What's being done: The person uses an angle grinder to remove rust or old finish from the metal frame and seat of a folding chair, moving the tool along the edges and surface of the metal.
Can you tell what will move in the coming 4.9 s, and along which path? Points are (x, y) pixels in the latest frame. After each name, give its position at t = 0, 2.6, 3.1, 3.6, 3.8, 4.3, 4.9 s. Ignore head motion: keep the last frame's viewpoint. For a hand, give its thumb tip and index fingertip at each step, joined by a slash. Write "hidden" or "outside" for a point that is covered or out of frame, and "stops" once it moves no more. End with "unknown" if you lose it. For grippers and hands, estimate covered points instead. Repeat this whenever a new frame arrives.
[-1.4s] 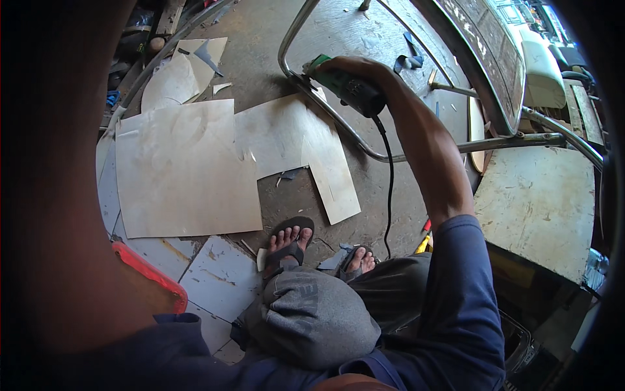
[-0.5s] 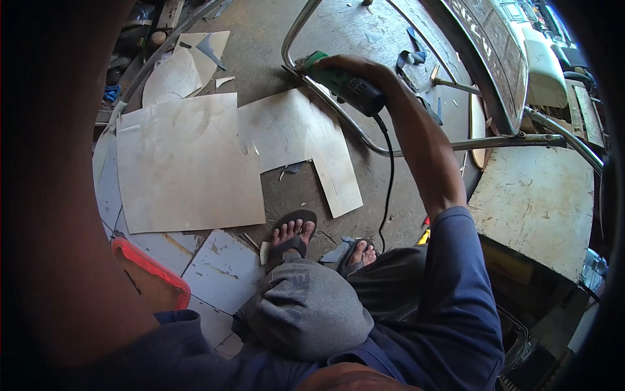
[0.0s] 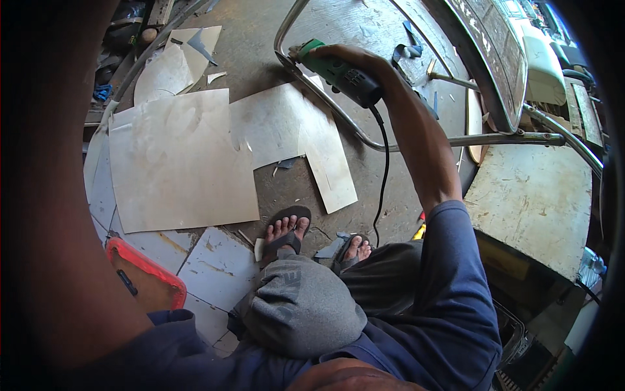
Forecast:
green angle grinder: (336, 71) (480, 177) (512, 174) (530, 164) (524, 169) (520, 171) (512, 234)
right hand: (313, 53)/(319, 67) (467, 180)/(494, 181) (487, 187)/(540, 181) (508, 174)/(557, 168) (502, 183)/(552, 171) (503, 193)/(542, 181) (523, 239)/(513, 215)

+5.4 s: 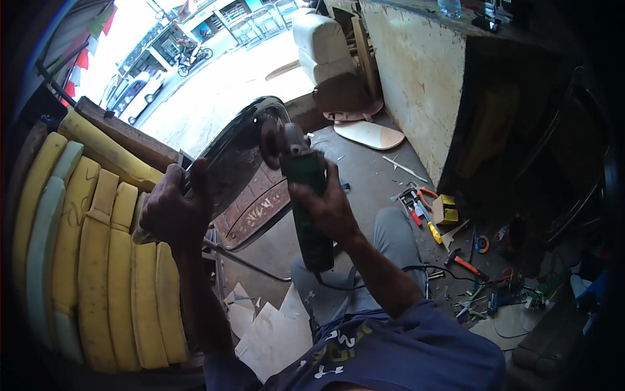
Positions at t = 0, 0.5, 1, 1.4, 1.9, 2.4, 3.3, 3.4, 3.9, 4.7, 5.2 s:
green angle grinder: (306, 186) (306, 191) (308, 178) (304, 171) (311, 167) (301, 173) (328, 157) (326, 154) (330, 148) (300, 162) (294, 159)
rusty metal folding chair: (252, 200) (253, 199) (258, 194) (256, 193) (263, 192) (247, 199) (251, 199) (248, 198) (245, 200) (236, 209) (232, 212)
left hand: (200, 157)/(182, 180) (192, 157)/(179, 182) (187, 160)/(177, 182) (189, 159)/(179, 183) (189, 157)/(180, 182) (174, 162)/(176, 187) (147, 172)/(158, 200) (147, 172)/(158, 201) (150, 173)/(158, 199) (151, 171)/(162, 189) (146, 173)/(162, 194)
right hand: (291, 190)/(309, 166) (294, 194)/(314, 165) (295, 183)/(311, 163) (293, 176)/(312, 149) (299, 175)/(313, 153) (288, 185)/(313, 148) (310, 172)/(343, 133) (312, 170)/(344, 131) (315, 162)/(345, 126) (306, 179)/(308, 141) (305, 176)/(296, 139)

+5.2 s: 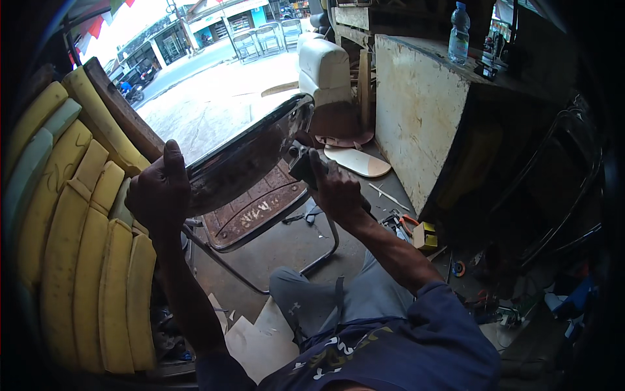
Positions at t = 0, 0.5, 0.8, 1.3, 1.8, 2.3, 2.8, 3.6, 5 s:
green angle grinder: (306, 167) (312, 166) (308, 170) (364, 205) (324, 127) (290, 107) (278, 114) (273, 124) (265, 99)
rusty metal folding chair: (252, 201) (253, 206) (254, 205) (240, 181) (238, 170) (224, 161) (220, 162) (213, 164) (212, 170)
left hand: (172, 138)/(175, 170) (173, 138)/(172, 168) (189, 151)/(173, 174) (147, 91)/(121, 115) (147, 75)/(134, 102) (141, 74)/(135, 94) (145, 72)/(141, 87) (157, 65)/(142, 84) (157, 63)/(145, 72)
right hand: (311, 186)/(313, 148) (319, 175)/(310, 148) (313, 186)/(315, 151) (360, 224)/(377, 180) (329, 146)/(328, 103) (297, 119)/(291, 89) (285, 119)/(273, 98) (280, 122)/(258, 116) (275, 103)/(256, 85)

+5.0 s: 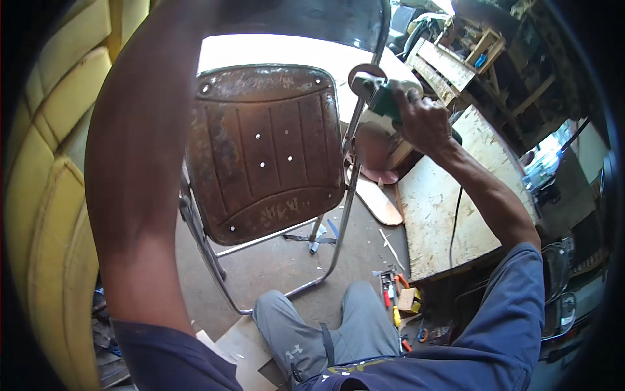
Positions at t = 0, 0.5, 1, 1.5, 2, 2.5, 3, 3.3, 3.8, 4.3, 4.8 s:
green angle grinder: (389, 103) (382, 123) (370, 138) (373, 112) (360, 138) (377, 155) (390, 109) (385, 147) (393, 126) (396, 131) (398, 116)
rusty metal folding chair: (268, 151) (256, 145) (257, 139) (248, 143) (235, 146) (238, 152) (271, 150) (270, 146) (278, 150) (286, 152) (285, 151)
right hand: (393, 115)/(396, 82) (381, 136)/(395, 113) (369, 139)/(382, 120) (362, 129)/(383, 106) (352, 145)/(371, 118) (371, 168)/(378, 147) (388, 126)/(389, 118) (380, 157)/(390, 150) (386, 146)/(403, 136) (390, 143)/(396, 139) (402, 127)/(389, 125)

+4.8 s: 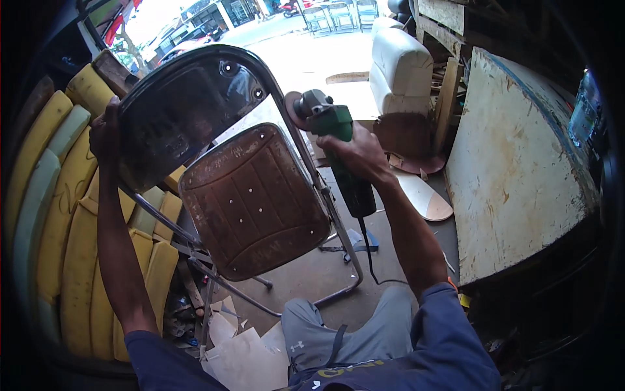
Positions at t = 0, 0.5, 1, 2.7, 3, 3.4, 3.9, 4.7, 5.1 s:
green angle grinder: (335, 130) (356, 171) (327, 104) (309, 103) (337, 94) (304, 155) (251, 181) (268, 242) (294, 278)
rusty metal folding chair: (252, 199) (252, 201) (250, 203) (241, 227) (238, 231) (242, 238) (240, 242) (230, 269) (237, 290)
left hand: (115, 95)/(118, 108) (118, 93)/(119, 109) (118, 96)/(121, 111) (116, 103)/(123, 106) (115, 107)/(123, 106) (109, 118)/(124, 112) (106, 127)/(122, 122) (94, 169)/(114, 168) (93, 211)/(114, 211)
right hand: (325, 147)/(343, 138) (347, 185)/(367, 174) (309, 119)/(335, 109) (319, 118)/(327, 69) (356, 108)/(348, 54) (268, 188)/(320, 147) (216, 235)/(278, 186) (244, 265)/(295, 226) (264, 297)/(307, 258)

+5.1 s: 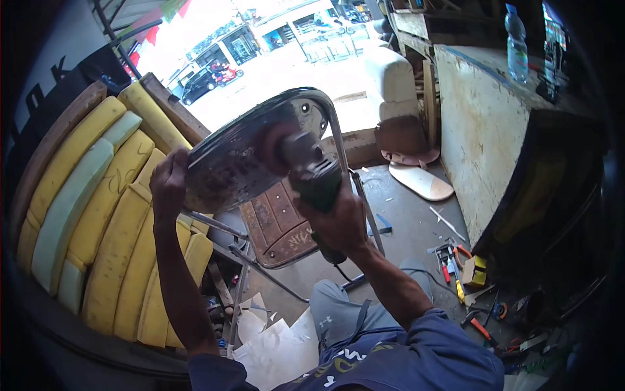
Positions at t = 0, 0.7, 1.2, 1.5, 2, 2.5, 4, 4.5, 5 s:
green angle grinder: (319, 188) (326, 232) (337, 220) (340, 213) (342, 222) (349, 213) (349, 198) (344, 191) (353, 181)
rusty metal folding chair: (277, 217) (283, 221) (293, 221) (294, 219) (294, 221) (297, 220) (319, 211) stops
left hand: (181, 146)/(188, 159) (203, 193)/(207, 204) (199, 197)/(206, 205) (198, 199)/(202, 204) (200, 192)/(202, 196) (204, 193)/(209, 201) (268, 163)/(241, 179) (273, 156)/(242, 171) (279, 152)/(254, 163)
right hand: (300, 198)/(327, 177) (312, 238)/(328, 220) (318, 231)/(333, 217) (324, 222)/(332, 212) (327, 231)/(348, 221) (334, 224)/(356, 215) (337, 201)/(357, 201) (334, 197)/(356, 192) (336, 187)/(358, 185)

